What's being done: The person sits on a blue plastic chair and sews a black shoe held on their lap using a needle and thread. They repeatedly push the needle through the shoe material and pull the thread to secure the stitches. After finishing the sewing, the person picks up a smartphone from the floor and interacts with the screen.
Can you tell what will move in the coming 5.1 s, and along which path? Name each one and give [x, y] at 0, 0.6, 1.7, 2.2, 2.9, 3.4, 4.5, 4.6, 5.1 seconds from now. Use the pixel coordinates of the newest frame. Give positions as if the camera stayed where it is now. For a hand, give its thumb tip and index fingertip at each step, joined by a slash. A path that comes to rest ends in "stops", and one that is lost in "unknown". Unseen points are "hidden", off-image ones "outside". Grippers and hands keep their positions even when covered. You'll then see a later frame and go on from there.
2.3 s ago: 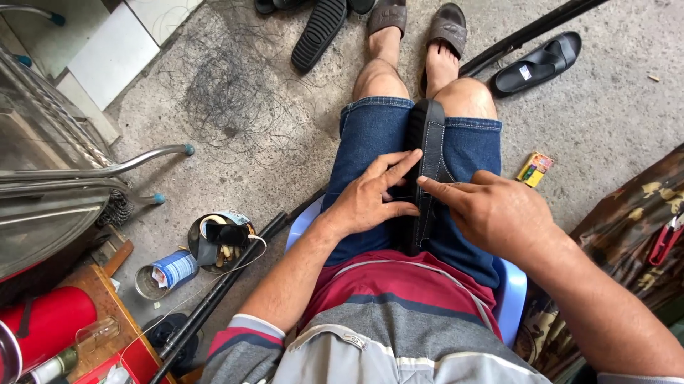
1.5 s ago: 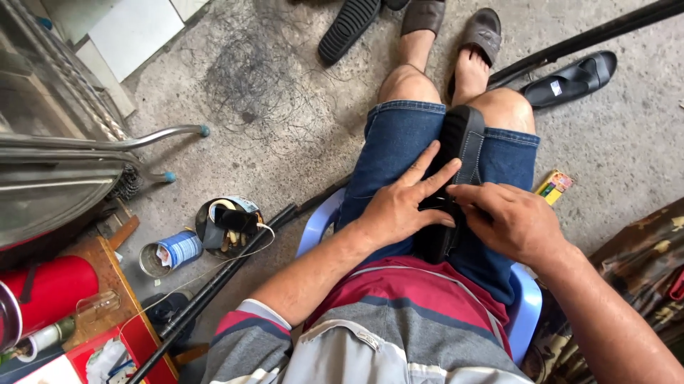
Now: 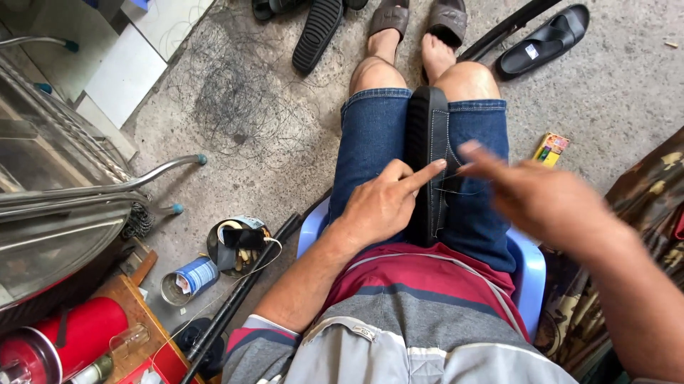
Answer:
sewing awl needle: hidden [494, 169] hidden [472, 182] [478, 184] [465, 159] [504, 199] hidden hidden
sewing thread: [453, 191] [467, 177] [474, 176] [446, 188] [448, 184] [397, 185] [456, 187] [466, 184] [410, 181]
left hand: [412, 195]/[441, 162] [445, 189]/[447, 180] [406, 198]/[412, 176] [402, 202]/[409, 198] [401, 198]/[413, 202] [317, 169]/[346, 179] [346, 182]/[359, 171] [286, 166]/[296, 171] [418, 194]/[415, 136]
right hand: [498, 196]/[461, 151] [480, 207]/[493, 122] [578, 150]/[557, 136] [468, 190]/[469, 173] [472, 190]/[473, 181] [453, 160]/[455, 154] [492, 212]/[501, 201] [525, 209]/[512, 180] [471, 186]/[438, 174]

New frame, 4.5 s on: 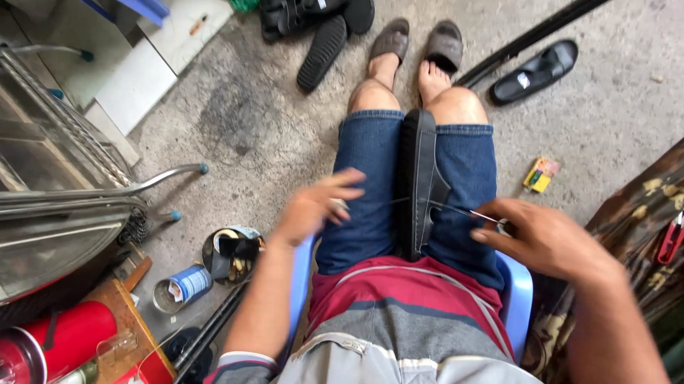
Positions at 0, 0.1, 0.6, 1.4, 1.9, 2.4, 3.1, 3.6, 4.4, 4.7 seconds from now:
sewing awl needle: [489, 219] hidden hidden hidden hidden hidden [415, 195] [423, 192] [485, 189] [480, 206]
sewing thread: [445, 206] [454, 203] [402, 199] hidden hidden hidden [395, 216] [408, 196] [459, 195] [465, 198]
left hand: [341, 198]/[353, 188] [284, 179]/[293, 185] [409, 212]/[407, 156] [414, 215]/[412, 160] [416, 214]/[415, 162] [417, 215]/[415, 162] [370, 232]/[372, 231] [406, 206]/[400, 186] [427, 215]/[424, 171] [437, 199]/[437, 188]
right hand: [478, 231]/[488, 222] [509, 229]/[498, 202] [458, 205]/[427, 193] [454, 203]/[426, 185] [448, 209]/[419, 192] [437, 201]/[420, 189] [441, 205]/[425, 189] [438, 204]/[424, 184] [493, 201]/[468, 154] [475, 218]/[465, 158]

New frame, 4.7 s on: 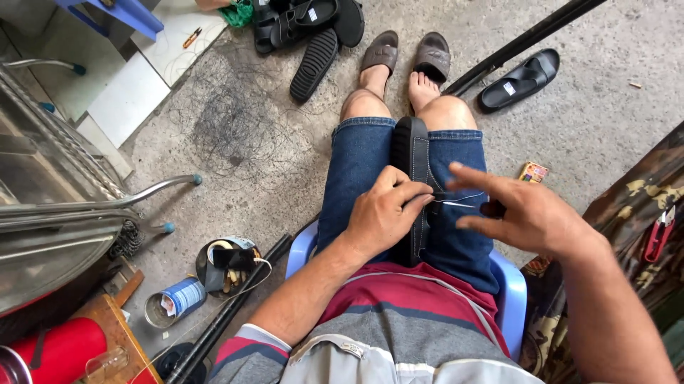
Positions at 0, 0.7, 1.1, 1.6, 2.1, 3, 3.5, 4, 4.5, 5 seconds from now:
sewing awl needle: [470, 206] [426, 205] [616, 141] [445, 200] [453, 179] [464, 188] [425, 193] [423, 191] stops
sewing thread: [455, 198] [418, 209] [431, 215] [426, 210] [395, 201] [374, 208] hidden hidden hidden hidden
left hand: [428, 200]/[428, 190] [411, 222]/[413, 218] [395, 219]/[398, 202] [382, 211]/[386, 201] [388, 213]/[391, 180] [311, 182]/[302, 164] [406, 209]/[400, 162] [406, 210]/[400, 162] [408, 210]/[405, 158] [411, 209]/[403, 153]
right hand: [465, 218]/[454, 159] [433, 209]/[423, 194] [570, 130]/[581, 117] [445, 197]/[440, 194] [436, 177]/[436, 167] [490, 209]/[467, 189] [437, 199]/[414, 175] [441, 199]/[411, 173] [436, 201]/[412, 174] [427, 194]/[410, 171]

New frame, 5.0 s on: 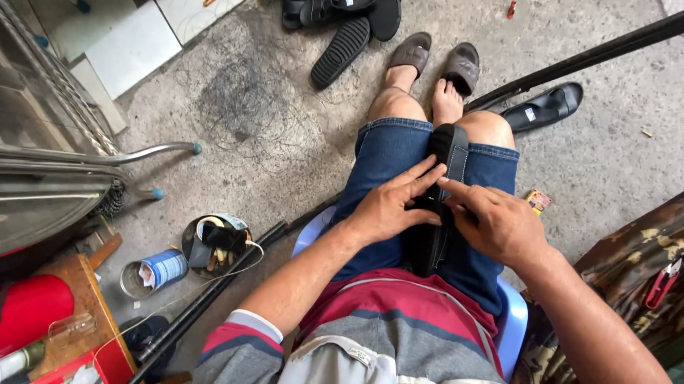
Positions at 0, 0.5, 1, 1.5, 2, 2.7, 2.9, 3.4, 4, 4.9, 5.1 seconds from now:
sewing awl needle: [450, 206] [447, 205] [459, 210] [443, 206] [453, 209] [536, 221] [522, 220] [490, 206] [493, 203] stops
sewing thread: hidden [414, 219] [438, 212] [406, 223] [425, 207] [484, 219] [484, 220] [471, 223] [457, 227] [437, 208] [423, 211]
left hand: [440, 224]/[442, 166] [386, 230]/[391, 228] [422, 214]/[428, 213] [372, 239]/[371, 237] [417, 209]/[419, 189] [443, 224]/[454, 186] [465, 229]/[467, 196] [445, 218]/[447, 211] [434, 233]/[441, 226] [383, 187]/[400, 189] [427, 227]/[424, 187]
right hand: [457, 211]/[445, 185] [468, 219]/[464, 183] [465, 219]/[459, 189] [457, 219]/[449, 193] [455, 221]/[453, 192] [524, 224]/[525, 175] [516, 233]/[512, 177] [471, 211]/[468, 180] [552, 207]/[557, 184] [477, 190]/[483, 181] [482, 189]/[485, 183]

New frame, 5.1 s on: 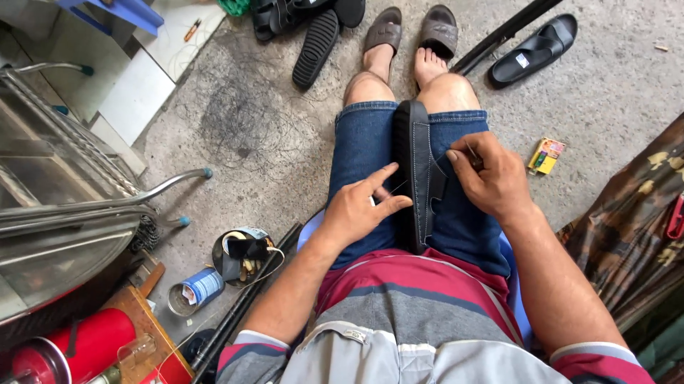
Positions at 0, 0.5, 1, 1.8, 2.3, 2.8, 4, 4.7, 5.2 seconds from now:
sewing awl needle: [470, 160] [482, 157] [429, 176] hidden hidden hidden [422, 173] [427, 173] [446, 172]
sewing thread: [399, 188] [400, 189] [418, 177] hidden hidden hidden [412, 179] [403, 175] [456, 171]
left hand: [405, 202]/[396, 164] [378, 196]/[386, 172] [412, 200]/[407, 160] [413, 201]/[408, 157] [415, 199]/[404, 147] [415, 204]/[405, 137] [395, 191]/[401, 184] [397, 184]/[393, 165] [402, 185]/[422, 144]
right hand: [454, 152]/[455, 146] [463, 175]/[463, 162] [450, 183]/[427, 179] [456, 178]/[424, 171] [455, 188]/[428, 173] [445, 178]/[421, 172] [438, 180]/[423, 165] [432, 180]/[420, 165] [483, 179]/[452, 146]

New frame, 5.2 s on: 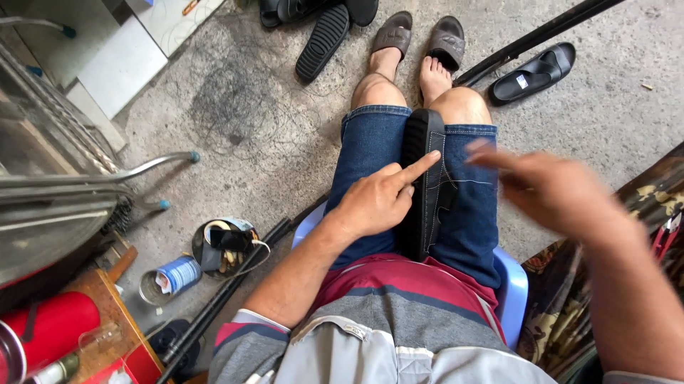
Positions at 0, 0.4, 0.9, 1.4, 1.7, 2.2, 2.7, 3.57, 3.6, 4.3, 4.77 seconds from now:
black sandal with white stitching: [423, 182] [427, 182] [424, 182] [425, 181] [424, 181] [435, 189] [429, 181] [426, 176] [426, 177] [426, 167] [426, 168]
sewing awl needle: [458, 181] [476, 182] [445, 178] hidden hidden hidden hidden [453, 174] [453, 175] [432, 172] hidden
sewing thread: [466, 181] [459, 174] [446, 181] [434, 188] [455, 196] [466, 198] [442, 190] hidden hidden [410, 174] [410, 174]
left hand: [411, 190]/[436, 151] [443, 194]/[443, 169] [424, 202]/[428, 193] [423, 209]/[430, 195] [426, 208]/[428, 194] [441, 224]/[438, 196] [386, 208]/[396, 194] [407, 194]/[412, 164] [406, 193]/[413, 164] [400, 179]/[395, 139] [425, 195]/[420, 146]
right hand: [492, 192]/[465, 156] [486, 198]/[473, 143] [446, 181]/[442, 165] [450, 203]/[448, 182] [539, 175]/[548, 165] [479, 191]/[467, 182] [457, 188]/[458, 170] [445, 174]/[445, 165] [444, 174]/[445, 164] [466, 181]/[437, 171] [467, 183]/[438, 163]

